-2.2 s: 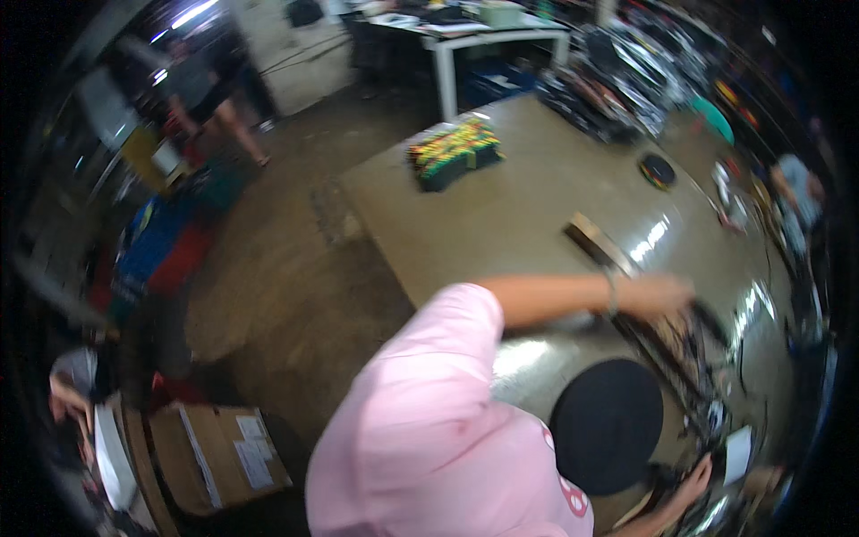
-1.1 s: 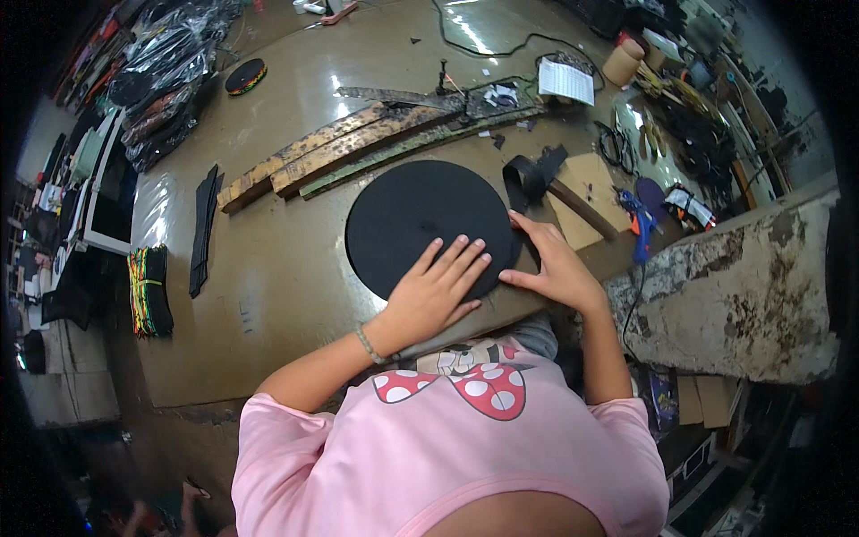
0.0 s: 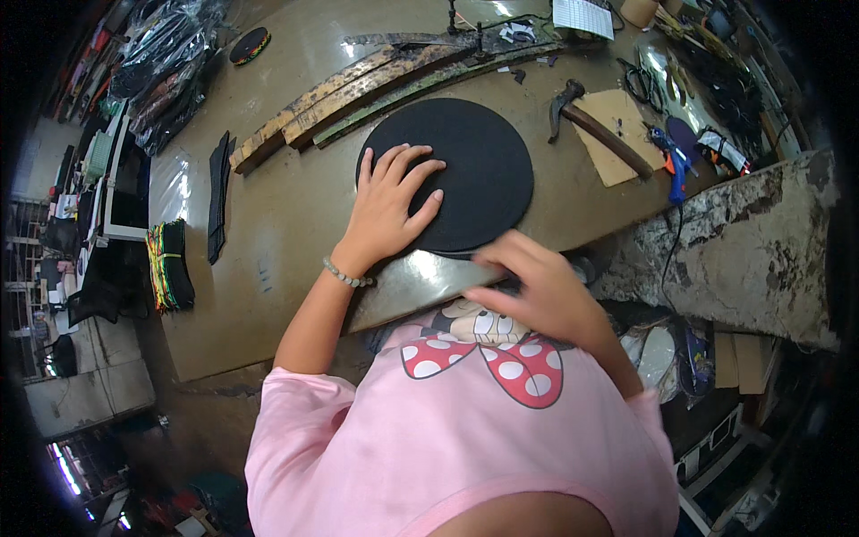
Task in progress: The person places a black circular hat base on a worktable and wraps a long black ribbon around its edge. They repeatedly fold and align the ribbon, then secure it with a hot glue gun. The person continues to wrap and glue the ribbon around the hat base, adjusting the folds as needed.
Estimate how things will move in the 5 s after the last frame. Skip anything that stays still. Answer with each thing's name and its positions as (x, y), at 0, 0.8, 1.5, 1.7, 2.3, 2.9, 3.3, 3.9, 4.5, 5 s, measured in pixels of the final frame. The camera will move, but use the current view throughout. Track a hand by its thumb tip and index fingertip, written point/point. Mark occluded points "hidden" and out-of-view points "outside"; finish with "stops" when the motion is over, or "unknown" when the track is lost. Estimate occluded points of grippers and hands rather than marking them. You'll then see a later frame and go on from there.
large black webbing roll: (446, 175) (463, 172) (461, 173) (456, 179) (478, 171) (466, 168) (474, 166) (475, 163) (466, 166) (463, 167)
long black webbing strap: (494, 278) (554, 298) (537, 294) (489, 289) (523, 293) (526, 302) (521, 288) (522, 290) (513, 290) (497, 283)
left hand: (436, 196)/(437, 168) (442, 195)/(450, 169) (447, 198)/(453, 167) (443, 200)/(451, 171) (470, 196)/(470, 170) (450, 167)/(459, 155) (427, 158)/(457, 154) (432, 149)/(461, 152) (423, 153)/(456, 148) (424, 152)/(460, 149)
right hand: (499, 293)/(505, 270) (637, 327)/(646, 323) (609, 322)/(616, 322) (546, 299)/(549, 279) (595, 301)/(605, 291) (611, 290)/(617, 291) (580, 305)/(581, 306) (591, 295)/(590, 296) (581, 292)/(578, 295) (556, 290)/(550, 289)

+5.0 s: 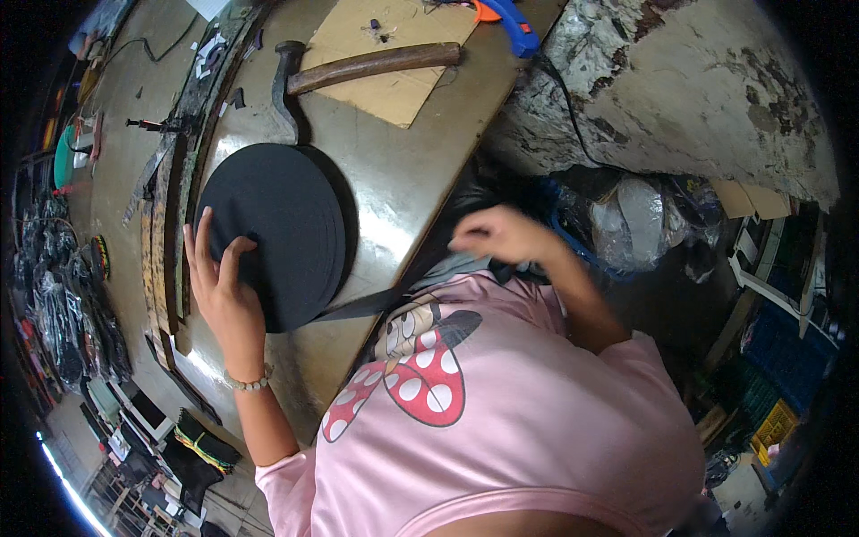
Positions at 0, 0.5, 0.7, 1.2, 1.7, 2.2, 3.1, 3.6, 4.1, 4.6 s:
long black webbing strap: (397, 294) (377, 310) (427, 270) (387, 295) (385, 320) (440, 260) (514, 216) (181, 271) (124, 219) (142, 152)
left hand: (223, 282)/(241, 247) (226, 282)/(242, 247) (230, 282)/(244, 249) (225, 270)/(242, 243) (237, 265)/(250, 247) (256, 251)/(258, 237) (260, 243)/(261, 234) (167, 271)/(163, 239) (102, 264)/(112, 254) (138, 206)/(146, 211)
right hand: (463, 251)/(460, 249) (422, 307)/(417, 295) (484, 234)/(485, 236) (459, 277)/(449, 264) (439, 306)/(432, 297) (488, 221)/(485, 213) (550, 187)/(553, 169) (71, 240)/(113, 177) (154, 162)/(174, 151) (132, 93)/(151, 82)

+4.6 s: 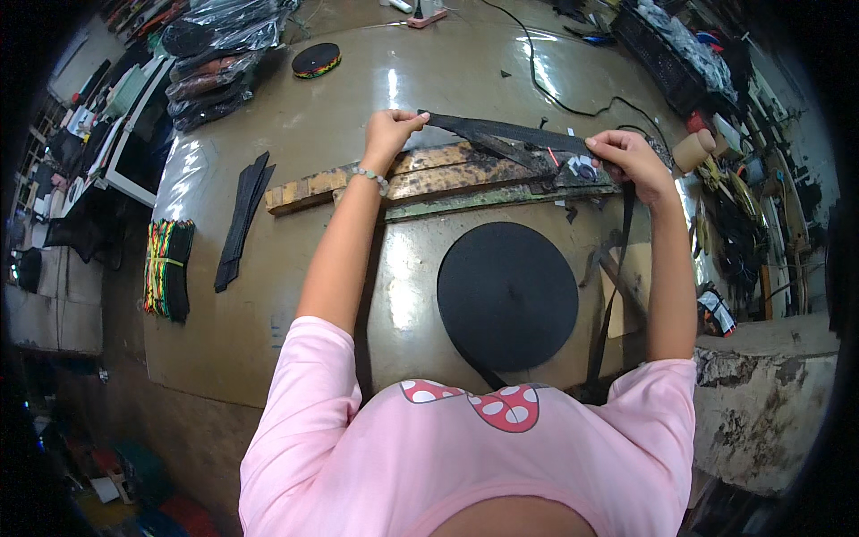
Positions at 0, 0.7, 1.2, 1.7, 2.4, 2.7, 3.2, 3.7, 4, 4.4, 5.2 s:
long black webbing strap: (510, 132) (506, 141) (475, 99) (483, 156) (607, 204) (468, 132) (484, 119) (498, 140) (445, 103) (459, 146) (601, 202)
thick bunch of cut black strips: hidden hidden (480, 145) (449, 139) (479, 144) (461, 148) (481, 156) (479, 151) (458, 152) (445, 150) (472, 151)
right hand: (590, 140)/(594, 152) (572, 167)/(578, 177) (500, 103)/(499, 102) (449, 117)/(462, 115) (583, 153)/(591, 162) (448, 106)/(452, 105) (506, 119)/(522, 123) (565, 172)/(574, 186) (463, 100)/(468, 99) (440, 115)/(449, 114) (571, 155)/(582, 168)

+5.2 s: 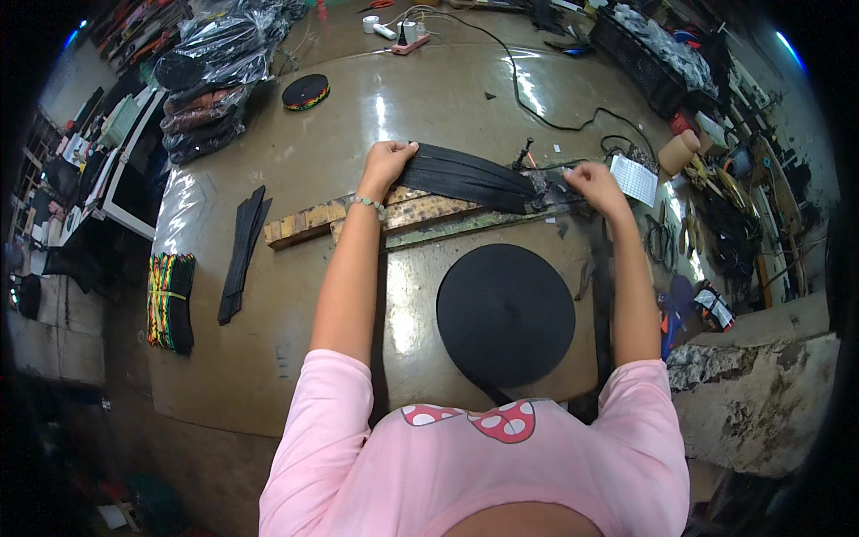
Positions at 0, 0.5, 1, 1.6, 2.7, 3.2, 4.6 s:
long black webbing strap: (591, 215) (481, 215) (500, 165) (468, 128) (498, 167) (460, 186) (461, 175)
thick bunch of cut black strips: (462, 176) (439, 179) (468, 181) (460, 184) (461, 182) (443, 186) (446, 188)
right hand: (558, 172)/(570, 183) (427, 143)/(433, 142) (551, 172)/(561, 186) (485, 129)/(490, 130) (552, 188)/(558, 199) (428, 137)/(433, 137) (434, 140)/(438, 138)

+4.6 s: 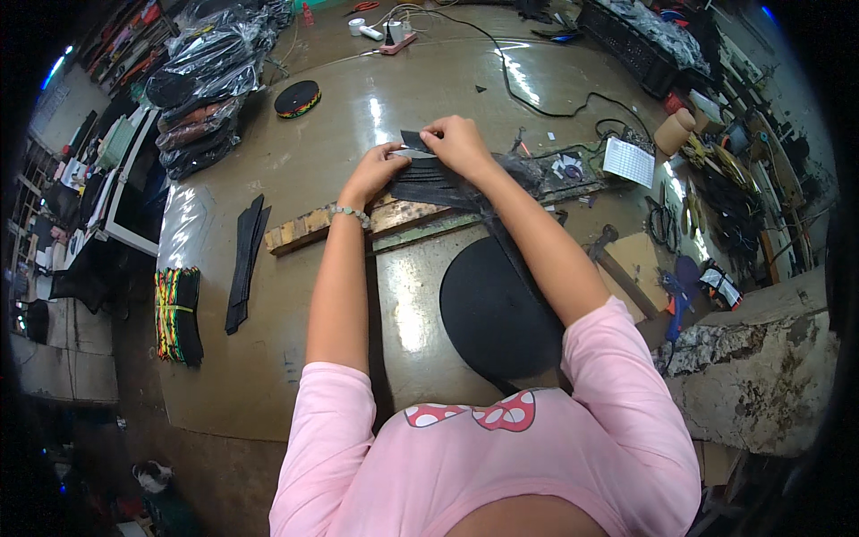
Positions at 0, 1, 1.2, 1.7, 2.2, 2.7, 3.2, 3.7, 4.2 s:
long black webbing strap: (456, 169) (485, 157) (545, 136) (457, 193) (488, 157) (544, 141) (458, 192) (489, 156) (559, 153)
thick bunch of cut black strips: (443, 184) (459, 179) (455, 179) (429, 181) (462, 178) (455, 177) (431, 184) (461, 176) (459, 178)
right hand: (427, 136)/(431, 134) (547, 172)/(558, 184) (547, 137)/(557, 142) (418, 143)/(425, 142) (551, 162)/(561, 176) (549, 144)/(557, 150) (424, 143)/(429, 140) (555, 163)/(558, 173) (570, 155)/(575, 164)

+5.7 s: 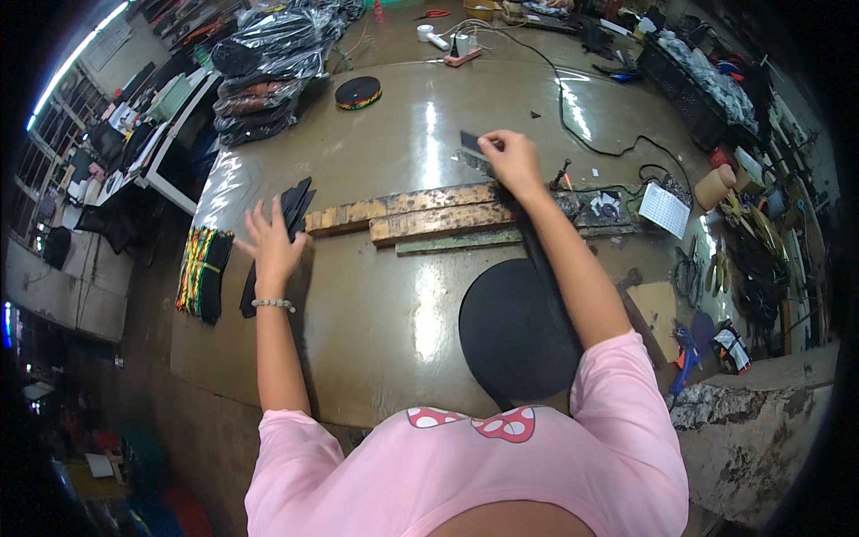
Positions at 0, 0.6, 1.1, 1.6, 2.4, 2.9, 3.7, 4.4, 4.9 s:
long black webbing strap: (476, 144) (479, 163) (525, 181) (471, 155) (527, 182) (478, 142) (529, 180) (469, 159) (522, 166)
small bunch of cut black strips: hidden hidden hidden (472, 177) (513, 186) (492, 183) (512, 187) (478, 185) (508, 189)
left hand: (298, 227)/(278, 202) (464, 156)/(458, 167) (463, 156)/(457, 169) (453, 167)/(456, 164) (459, 156)/(451, 172) (455, 164)/(453, 156) (460, 157)/(454, 170) (455, 160)/(458, 162) (461, 155)/(452, 170)
right hand: (482, 142)/(488, 140) (496, 166)/(506, 163) (586, 208)/(588, 217) (480, 147)/(485, 145) (586, 206)/(591, 219) (492, 141)/(496, 139) (596, 208)/(604, 222) (474, 150)/(479, 150) (564, 171)/(578, 182)

